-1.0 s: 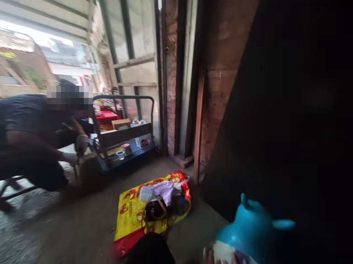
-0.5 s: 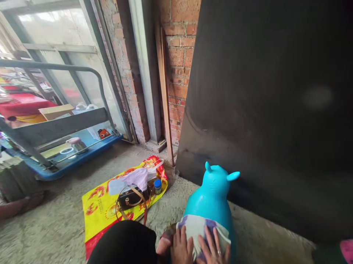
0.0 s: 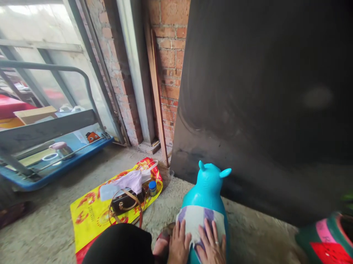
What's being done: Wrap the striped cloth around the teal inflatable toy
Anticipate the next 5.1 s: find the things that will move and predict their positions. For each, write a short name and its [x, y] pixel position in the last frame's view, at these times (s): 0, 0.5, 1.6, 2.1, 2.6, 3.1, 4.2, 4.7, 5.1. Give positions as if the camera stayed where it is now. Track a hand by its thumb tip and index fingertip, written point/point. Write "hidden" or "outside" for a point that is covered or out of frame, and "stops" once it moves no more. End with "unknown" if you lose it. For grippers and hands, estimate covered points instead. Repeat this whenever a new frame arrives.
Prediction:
purple and white striped cloth: [200, 226] [201, 239] [211, 204] [203, 233] [202, 239] [199, 227] [204, 218] [202, 219] [201, 225]
left hand: [186, 237]/[182, 223] [187, 239]/[187, 218] [190, 214]/[194, 208] [175, 254]/[183, 250] outside [204, 252]/[190, 216] [202, 235]/[192, 205] [195, 232]/[191, 212] unknown
right hand: [198, 245]/[196, 228] [222, 233]/[219, 225] [239, 222]/[232, 216] outside outside [205, 224]/[210, 213] [208, 214]/[215, 206] [206, 224]/[214, 217] [207, 233]/[214, 226]

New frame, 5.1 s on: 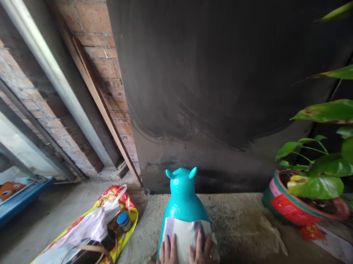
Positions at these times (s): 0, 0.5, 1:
purple and white striped cloth: [186, 238] [184, 221] [188, 236]
right hand: [194, 244]/[199, 232] [192, 220]/[195, 208] [196, 238]/[203, 227]

